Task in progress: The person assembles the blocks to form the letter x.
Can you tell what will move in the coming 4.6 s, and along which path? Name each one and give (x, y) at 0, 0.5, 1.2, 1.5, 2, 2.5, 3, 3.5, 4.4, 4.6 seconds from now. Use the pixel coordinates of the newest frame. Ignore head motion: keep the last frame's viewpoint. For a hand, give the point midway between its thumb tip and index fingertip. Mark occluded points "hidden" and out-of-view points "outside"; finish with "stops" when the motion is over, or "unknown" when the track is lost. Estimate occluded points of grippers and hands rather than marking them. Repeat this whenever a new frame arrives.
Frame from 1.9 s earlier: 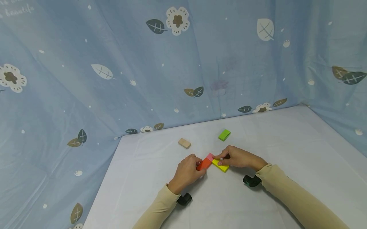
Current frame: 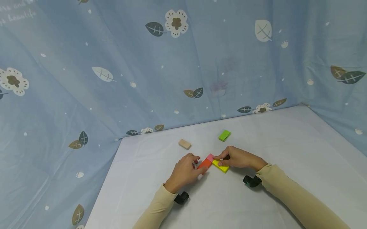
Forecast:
left hand: (203, 165) (196, 153) (201, 157) (203, 160) (204, 163) stops
right hand: (216, 164) (216, 164) (215, 163) (216, 164) (215, 163) (215, 163) (215, 163) (215, 163) (227, 140) (230, 135)

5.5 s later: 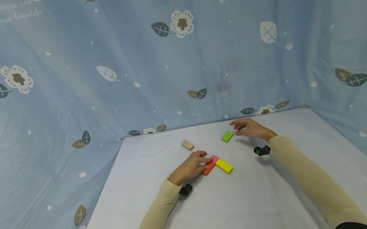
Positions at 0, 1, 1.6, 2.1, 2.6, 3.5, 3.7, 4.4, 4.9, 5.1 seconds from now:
green rectangular block: (228, 137) (227, 136) (227, 137) (227, 137) (227, 138) (227, 141) (226, 142) (223, 146) (221, 149) (220, 150)
right hand: (232, 130) (227, 137) (227, 137) (227, 138) (228, 139) (228, 141) (227, 143) (224, 148) (222, 150) (222, 151)

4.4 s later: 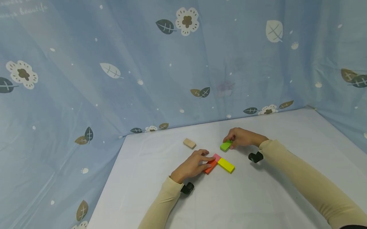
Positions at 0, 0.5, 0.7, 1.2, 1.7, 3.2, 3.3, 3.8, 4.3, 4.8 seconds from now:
right hand: (226, 147) (225, 150) (224, 150) (223, 152) stops

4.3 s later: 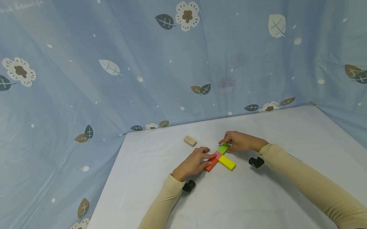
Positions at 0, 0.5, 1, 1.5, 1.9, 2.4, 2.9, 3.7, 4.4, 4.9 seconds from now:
right hand: (223, 150) (223, 151) (223, 151) (222, 148) (225, 145) (227, 147) (226, 150) (224, 155) stops

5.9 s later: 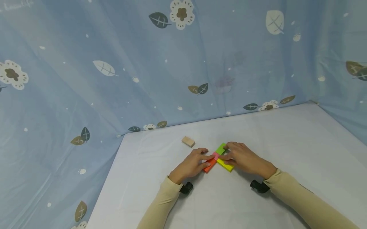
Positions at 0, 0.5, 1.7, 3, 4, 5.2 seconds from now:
left hand: (211, 162) (212, 162) (175, 131) (186, 143) (185, 145) (184, 148)

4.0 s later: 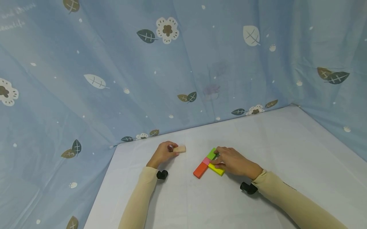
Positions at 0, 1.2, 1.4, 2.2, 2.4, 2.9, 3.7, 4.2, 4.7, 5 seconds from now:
natural wood block: (179, 149) (179, 152) (180, 153) (185, 152) (186, 152) (191, 153) (196, 156) (197, 157) stops
left hand: (177, 151) (176, 155) (177, 155) (182, 154) (184, 154) (187, 155) (193, 157) (195, 159) stops

